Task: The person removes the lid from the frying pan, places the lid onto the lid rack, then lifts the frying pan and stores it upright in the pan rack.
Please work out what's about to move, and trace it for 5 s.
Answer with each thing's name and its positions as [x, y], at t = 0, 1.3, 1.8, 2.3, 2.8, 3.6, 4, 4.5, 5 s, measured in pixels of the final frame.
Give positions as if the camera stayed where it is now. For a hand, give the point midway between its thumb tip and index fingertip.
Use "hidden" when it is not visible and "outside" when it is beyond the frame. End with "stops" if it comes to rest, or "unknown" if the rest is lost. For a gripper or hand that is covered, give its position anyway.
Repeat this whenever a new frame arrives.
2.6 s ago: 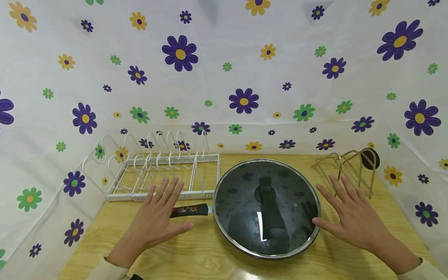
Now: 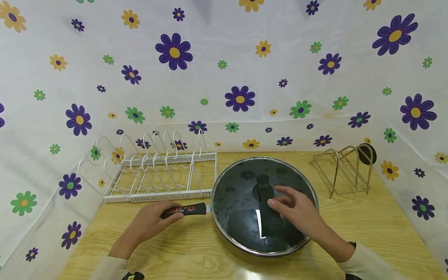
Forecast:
glass lid with black handle: [265, 205] [265, 205] [265, 205] [265, 205] [264, 205] [266, 202] [269, 198] [273, 190] [279, 180]
right hand: [262, 190] [250, 196] [249, 196] [249, 198] [249, 198] [251, 194] [254, 191] [258, 185] [263, 178]

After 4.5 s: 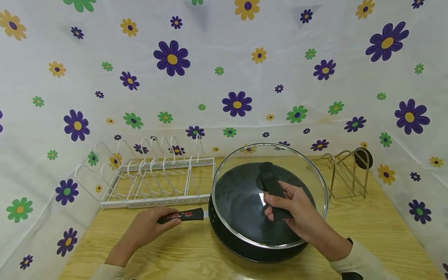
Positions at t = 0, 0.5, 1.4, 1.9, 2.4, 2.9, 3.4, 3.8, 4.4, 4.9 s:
glass lid with black handle: [270, 194] [276, 184] [303, 164] [321, 155] [340, 148] [360, 139] [372, 134] [388, 125] [406, 120] [418, 122]
left hand: [176, 213] [178, 206] [208, 185] [228, 179] [249, 171] [264, 159] [273, 154] [277, 152] [288, 152] [301, 151]
right hand: [255, 189] [260, 182] [281, 169] [295, 162] [308, 160] [321, 154] [335, 149] [347, 142] [355, 141] [363, 141]

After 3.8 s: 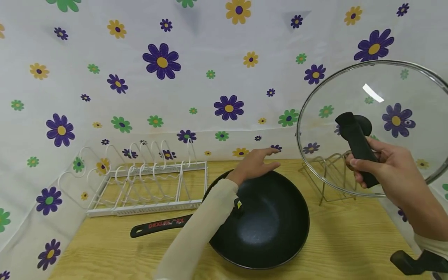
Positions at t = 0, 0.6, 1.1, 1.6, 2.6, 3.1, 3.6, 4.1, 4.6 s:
glass lid with black handle: [377, 129] [394, 124] [405, 126] [404, 129] [393, 132] [389, 136] [383, 138] [382, 139] [377, 142]
left hand: [269, 156] [280, 155] [293, 155] [304, 154] [307, 157] stops
right hand: [338, 146] [345, 145] [353, 144] [351, 148] [346, 151] [341, 152] [338, 154] [339, 154] [332, 160]

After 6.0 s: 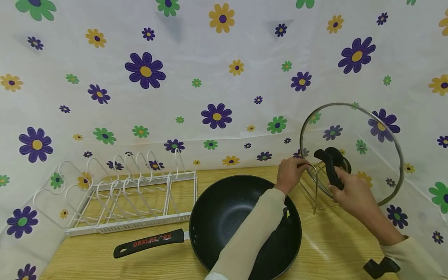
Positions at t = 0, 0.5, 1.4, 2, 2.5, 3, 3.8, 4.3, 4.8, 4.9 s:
glass lid with black handle: [351, 156] [350, 157] [344, 160] [342, 161] [340, 161] [339, 161] [336, 161] stops
right hand: [315, 174] [315, 174] [312, 176] [310, 176] [309, 176] [308, 176] [304, 178] stops

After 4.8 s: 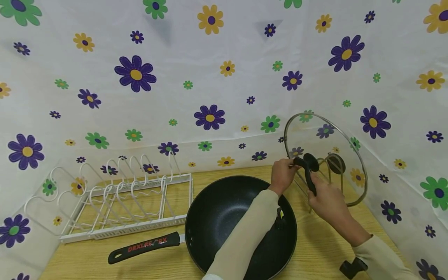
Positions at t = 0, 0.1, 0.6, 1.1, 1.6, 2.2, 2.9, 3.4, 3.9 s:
left hand: [289, 163] [289, 163] [288, 164] [288, 164] [277, 161] [261, 164] [219, 191] [190, 212] [169, 229]
right hand: [297, 179] [296, 179] [296, 180] [296, 179] [297, 177] [290, 171] [268, 176] [262, 186] [264, 191]

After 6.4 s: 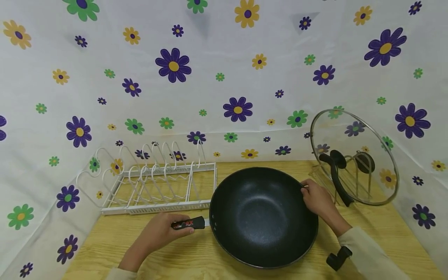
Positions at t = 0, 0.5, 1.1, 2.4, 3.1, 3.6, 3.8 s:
black frying pan: [264, 217] [263, 216] [261, 214] [259, 211] [260, 205] [260, 201] [260, 199]
left hand: [189, 221] [189, 222] [189, 226] [192, 236] [198, 239] [202, 238] [203, 237]
right hand: [290, 183] [287, 181] [283, 177] [274, 172] [270, 165] [267, 162] [266, 160]

